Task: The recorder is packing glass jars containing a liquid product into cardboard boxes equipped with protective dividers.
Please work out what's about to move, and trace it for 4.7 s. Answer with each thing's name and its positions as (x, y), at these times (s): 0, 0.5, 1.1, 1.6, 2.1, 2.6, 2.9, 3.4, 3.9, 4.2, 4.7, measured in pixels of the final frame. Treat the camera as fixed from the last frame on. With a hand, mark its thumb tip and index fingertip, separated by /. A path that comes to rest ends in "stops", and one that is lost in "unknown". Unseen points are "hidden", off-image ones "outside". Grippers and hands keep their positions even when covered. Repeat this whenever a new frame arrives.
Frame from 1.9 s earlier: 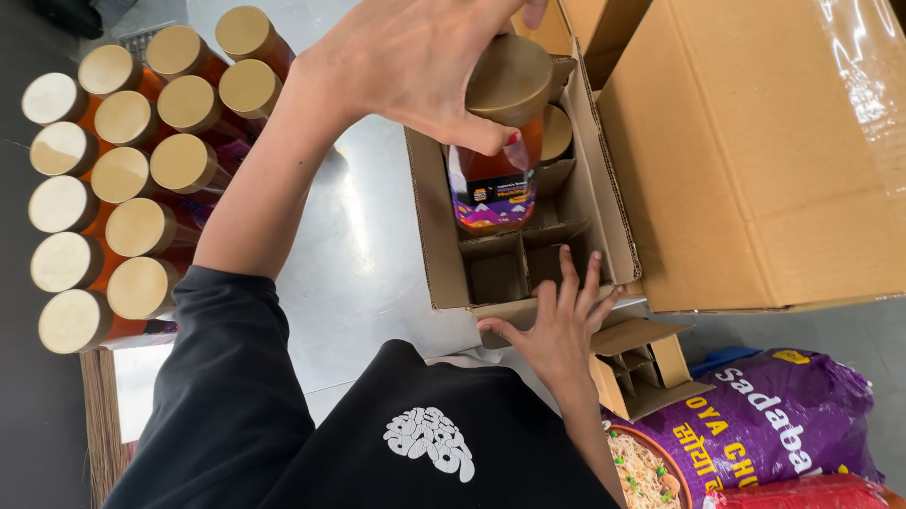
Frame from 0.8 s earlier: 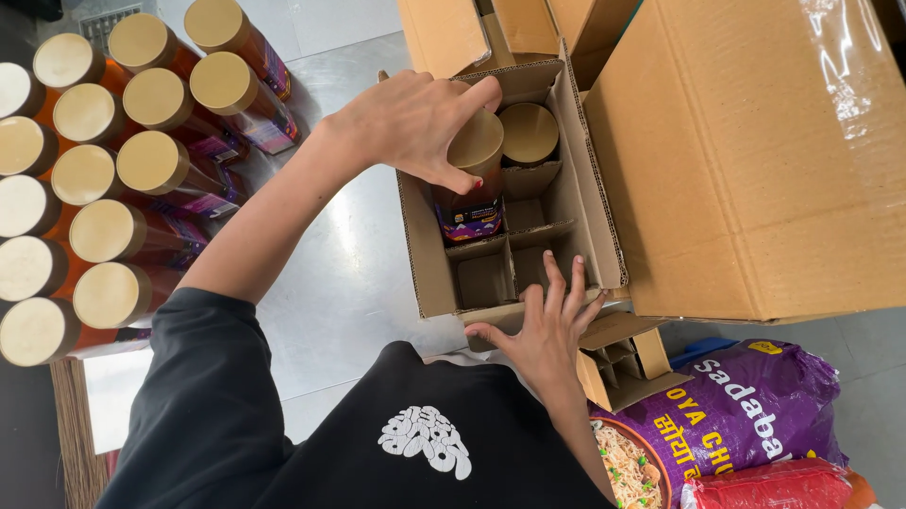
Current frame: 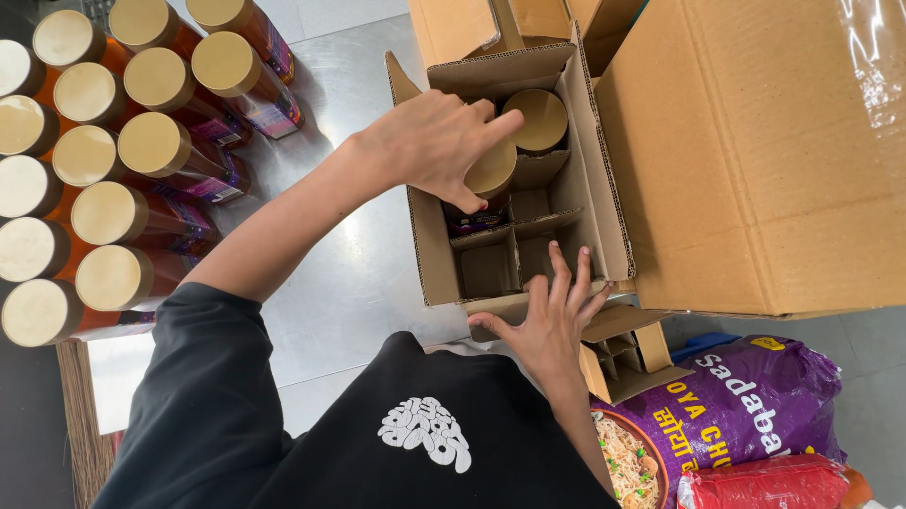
gold-lidded honey jar: (483, 178) (483, 196) (478, 199) (477, 199) (478, 201) (482, 200) (505, 203) stops
gold-lidded honey jar: (181, 158) (181, 158) (181, 158) (181, 158) (181, 158) (181, 158) (181, 158) (181, 158) (181, 158) (204, 185) (275, 198)
left hand: (479, 208)/(490, 124) (468, 229)/(508, 162) (460, 234)/(501, 178) (447, 227)/(495, 196) (459, 236)/(492, 192) (464, 227)/(494, 193) (456, 210)/(468, 170) (384, 202)/(354, 162) (232, 182)/(191, 134) (247, 173)/(202, 126) (310, 161)/(271, 170)
right hand: (472, 320)/(532, 298) (471, 319)/(532, 297) (471, 318)/(530, 295) (468, 319)/(529, 297) (470, 318)/(518, 273) (473, 317)/(522, 294) (478, 318)/(519, 285) (468, 317)/(444, 285) (458, 319)/(450, 293) stops

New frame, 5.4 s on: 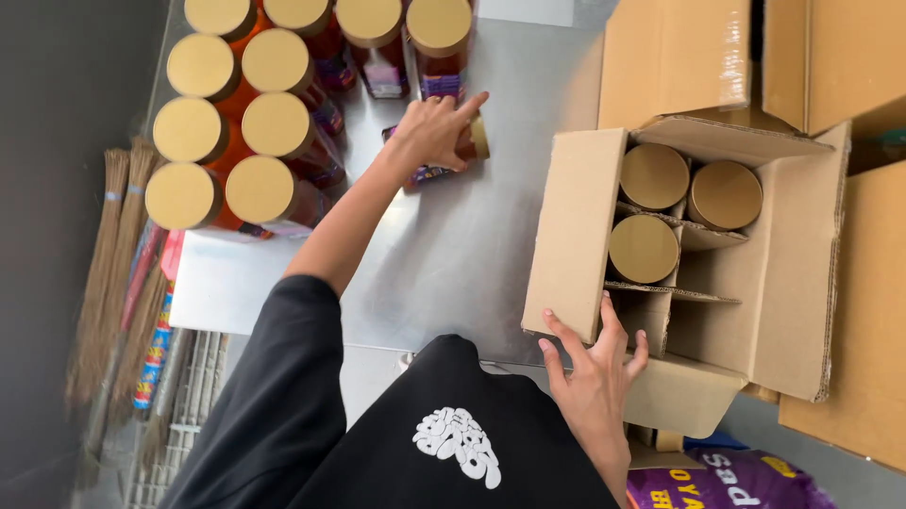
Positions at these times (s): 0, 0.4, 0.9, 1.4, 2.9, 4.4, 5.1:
gold-lidded honey jar: (439, 146) (539, 82) (862, 201) (869, 244) (754, 266) (725, 263) (725, 263)
gold-lidded honey jar: (440, 45) (440, 45) (440, 45) (440, 45) (440, 45) (449, 12) (482, 88)
left hand: (461, 168)/(481, 87) (527, 120)/outside (773, 238)/(852, 56) (823, 272)/(881, 142) (713, 290)/(753, 270) (496, 40)/outside (461, 100)/(517, 45)
right hand: (544, 343)/(547, 314) (552, 343)/(555, 314) (558, 341)/(562, 313) (559, 343)/(564, 314) (563, 344)/(563, 316) (552, 334)/(555, 310) (552, 333)/(554, 310)

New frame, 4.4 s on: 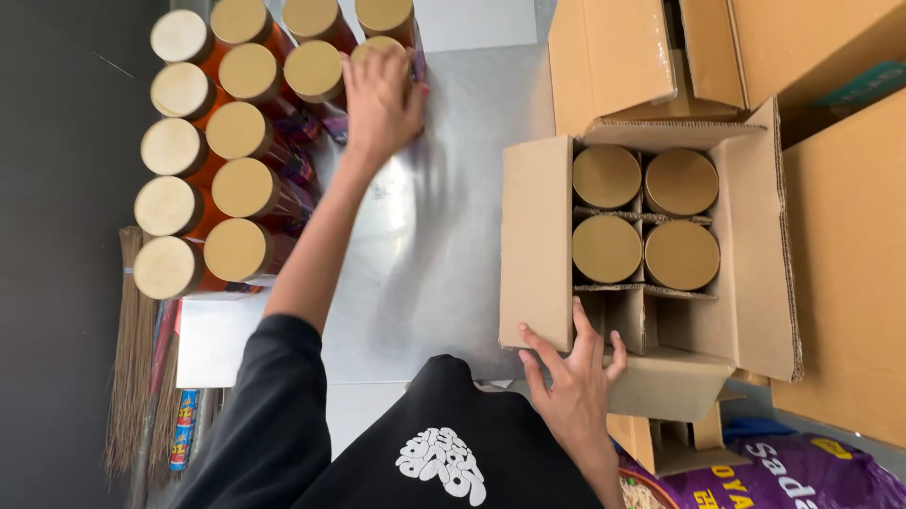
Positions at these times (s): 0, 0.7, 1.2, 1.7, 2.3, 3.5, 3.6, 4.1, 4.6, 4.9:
gold-lidded honey jar: (382, 79) (428, 136) (436, 130) (417, 165) (522, 250) (640, 318) (632, 320) (619, 326) (627, 327) (614, 320)
left hand: (426, 95)/(412, 52) (409, 150)/(446, 94) (458, 157)/(469, 87) (435, 179)/(398, 90) (572, 297)/(481, 141) (675, 371)/(685, 292) (666, 371)/(679, 291) (640, 371)/(668, 300) (628, 358)/(660, 320) (598, 374)/(627, 337)
right hand: (524, 353)/(523, 328) (524, 351)/(522, 328) (523, 355)/(528, 324) (536, 328)/(612, 339) (544, 344)/(620, 352) (551, 343)/(666, 372) (557, 342)/(667, 371) (555, 343)/(654, 369) (575, 350)/(640, 358) (591, 360)/(623, 352)

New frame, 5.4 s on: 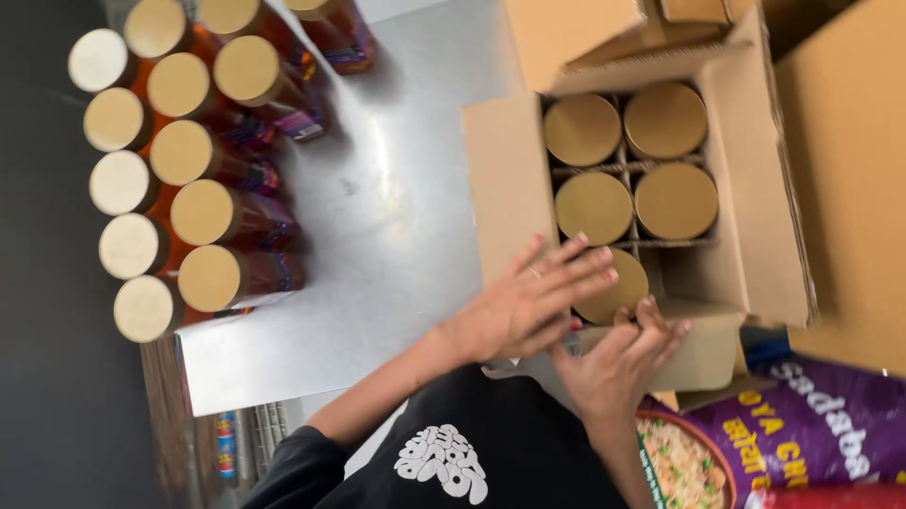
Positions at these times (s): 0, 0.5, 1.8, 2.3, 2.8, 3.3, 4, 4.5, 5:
gold-lidded honey jar: (333, 28) (320, 11) (407, 100) (408, 99) (395, 134) (539, 180) (778, 239) (780, 264) (743, 282)
left hand: (571, 325)/(607, 273) (362, 41)/outside (413, 135)/(403, 38) (423, 115)/(373, 56) (408, 134)/(343, 80) (536, 211)/(446, 104) (778, 272)/(745, 168) (762, 316)/(771, 181) (706, 326)/(768, 221)
right hand: (557, 322)/(622, 311) (537, 327)/(621, 313) (539, 326)/(623, 315) (541, 316)/(632, 302) (541, 314)/(620, 306) (544, 316)/(617, 308) (539, 315)/(638, 309) (581, 313)/(689, 314) (667, 308)/(757, 314)

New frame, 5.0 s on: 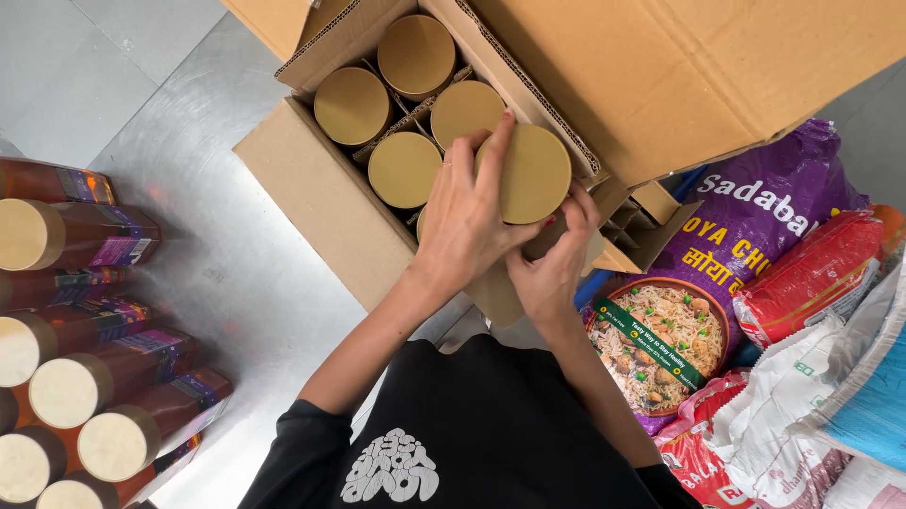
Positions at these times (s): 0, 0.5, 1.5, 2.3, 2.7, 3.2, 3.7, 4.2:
gold-lidded honey jar: (524, 174) (514, 187) (512, 190) (476, 197) hidden hidden hidden hidden
cardboard box with dividers: (436, 147) (436, 147) (436, 147) (409, 163) (411, 164) (414, 167) (402, 165) (424, 144)
left hand: (535, 225)/(502, 112) (530, 236)/(530, 166) (512, 238)/(519, 195) (358, 161)/(323, 111) (379, 172)/(342, 124) (375, 173)/(340, 126) (224, 229)/(241, 181) (419, 146)/(377, 85)
right hand: (508, 226)/(563, 190) (514, 240)/(555, 202) (590, 246)/(605, 226) (539, 246)/(547, 168) (470, 215)/(529, 172) (454, 247)/(464, 201) (446, 251)/(460, 205) (490, 240)/(477, 199)

